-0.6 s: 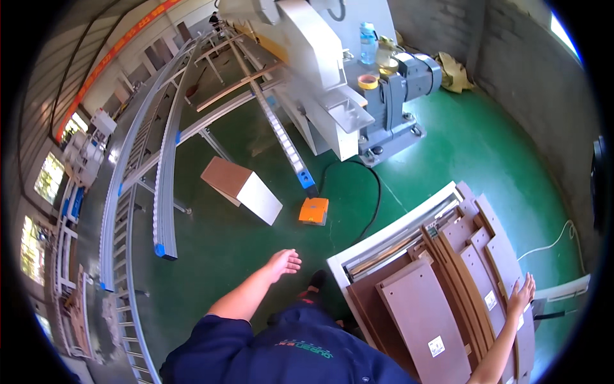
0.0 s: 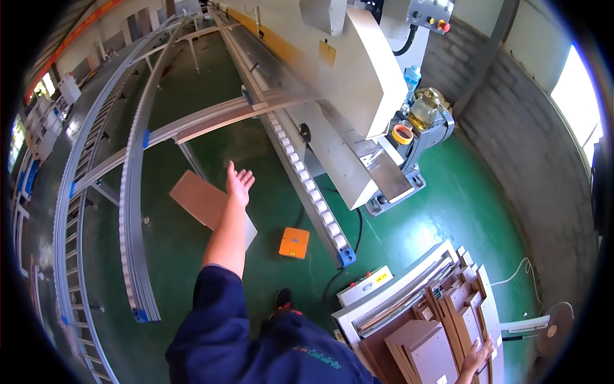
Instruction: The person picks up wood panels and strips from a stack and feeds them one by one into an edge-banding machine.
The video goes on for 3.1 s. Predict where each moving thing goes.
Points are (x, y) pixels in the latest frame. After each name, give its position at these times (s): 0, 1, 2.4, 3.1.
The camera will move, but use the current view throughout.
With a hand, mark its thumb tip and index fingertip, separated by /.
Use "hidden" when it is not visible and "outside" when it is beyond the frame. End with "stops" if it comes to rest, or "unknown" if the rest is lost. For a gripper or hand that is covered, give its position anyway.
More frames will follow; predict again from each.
long narrow brown wood strip with white label: (246, 113) (306, 178) (480, 352) (479, 352)
left hand: (231, 162)/(235, 171) (222, 183)/(224, 178) (354, 335)/(356, 339) (350, 341)/(352, 346)
right hand: (479, 344)/(489, 336) (392, 287)/(409, 268) (478, 375)/(487, 363) (488, 349)/(498, 339)

